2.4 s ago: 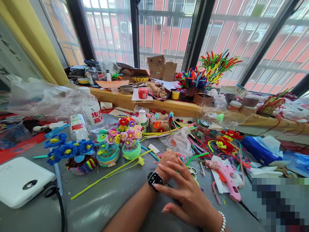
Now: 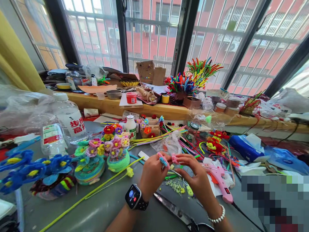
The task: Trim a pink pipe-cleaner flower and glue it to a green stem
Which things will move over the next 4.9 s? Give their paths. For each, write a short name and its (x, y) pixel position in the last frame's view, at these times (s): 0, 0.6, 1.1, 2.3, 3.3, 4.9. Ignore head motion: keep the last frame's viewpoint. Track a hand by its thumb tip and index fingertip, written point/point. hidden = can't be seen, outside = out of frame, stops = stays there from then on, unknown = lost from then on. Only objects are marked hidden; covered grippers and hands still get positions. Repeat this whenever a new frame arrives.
pink and blue pipe-cleaner flower: (167, 161) (170, 166) (171, 167) (172, 168) (172, 166) (176, 171)
left hand: (169, 161)/(174, 159) (172, 166)/(173, 168) (172, 164)/(171, 168) (173, 165)/(178, 163) (177, 168)/(181, 162) (177, 173)/(177, 176)
right hand: (177, 167)/(175, 161) (180, 169)/(176, 170) (177, 170)/(174, 167) (182, 165)/(176, 163) (183, 167)/(178, 164) (213, 153)/(211, 155)

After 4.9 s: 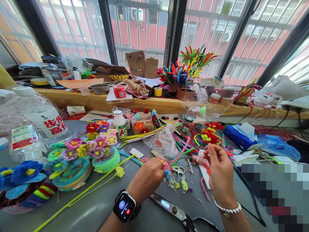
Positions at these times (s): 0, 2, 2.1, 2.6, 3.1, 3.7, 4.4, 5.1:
pink and blue pipe-cleaner flower: (169, 168) (178, 179) (170, 170) (161, 160) (159, 158) (159, 157) (163, 158) (163, 157)
right hand: (208, 146)/(206, 148) (197, 151)/(198, 150) (195, 150)/(195, 147) (185, 175)/(180, 171) (184, 171)/(182, 171) (183, 175)/(179, 174) (220, 183)/(220, 176) (222, 188)/(218, 182)

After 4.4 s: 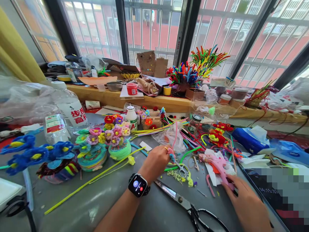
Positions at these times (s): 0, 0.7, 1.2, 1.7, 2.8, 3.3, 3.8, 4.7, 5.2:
pink and blue pipe-cleaner flower: (171, 151) (171, 151) (171, 152) (168, 149) (178, 158) (179, 160) stops
small silver scissors: (181, 168) (181, 168) (181, 167) (184, 163) (185, 157) (184, 158) (183, 157) (186, 158) (185, 155)
left hand: (171, 157)/(172, 157) (171, 157)/(172, 157) (170, 156)/(170, 157) (168, 152)/(171, 151) (179, 160)/(182, 155) (182, 163)/(184, 156) (182, 161)/(183, 156) (183, 164)/(187, 159) (185, 164)/(186, 159)
right hand: (226, 181)/(227, 175) (228, 186)/(223, 180) (188, 171)/(187, 171) (189, 167)/(187, 169) (183, 163)/(174, 161) (182, 165)/(177, 169) (179, 163)/(179, 169) (185, 166)/(174, 163) (182, 163)/(182, 169)

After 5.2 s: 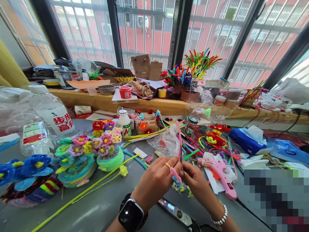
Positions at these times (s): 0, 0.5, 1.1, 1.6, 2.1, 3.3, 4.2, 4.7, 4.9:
right hand: (179, 171)/(180, 178) (179, 170)/(178, 177) (181, 172)/(180, 177) (181, 167)/(186, 177) (184, 172)/(177, 175) (186, 172)/(176, 175) (184, 169)/(184, 176) stops

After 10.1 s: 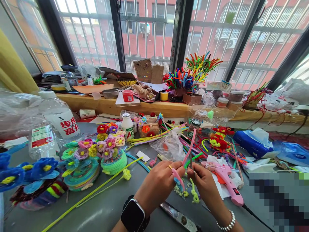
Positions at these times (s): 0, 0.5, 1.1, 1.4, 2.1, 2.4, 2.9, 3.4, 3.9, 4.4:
left hand: (182, 176)/(187, 173) (182, 178)/(190, 175) (181, 176)/(187, 175) (179, 175)/(188, 174) (181, 176)/(187, 177) (179, 175)/(187, 176) (183, 179)/(190, 180) (181, 179)/(189, 180) (182, 180)/(184, 181) (181, 181)/(186, 180)
right hand: (187, 169)/(192, 180) (191, 173)/(183, 178) (187, 169)/(193, 180) (194, 173)/(186, 178) (189, 170)/(194, 180) (191, 167)/(194, 178) (195, 170)/(190, 177) (195, 167)/(195, 177) (195, 169)/(193, 179) (191, 172)/(185, 177)

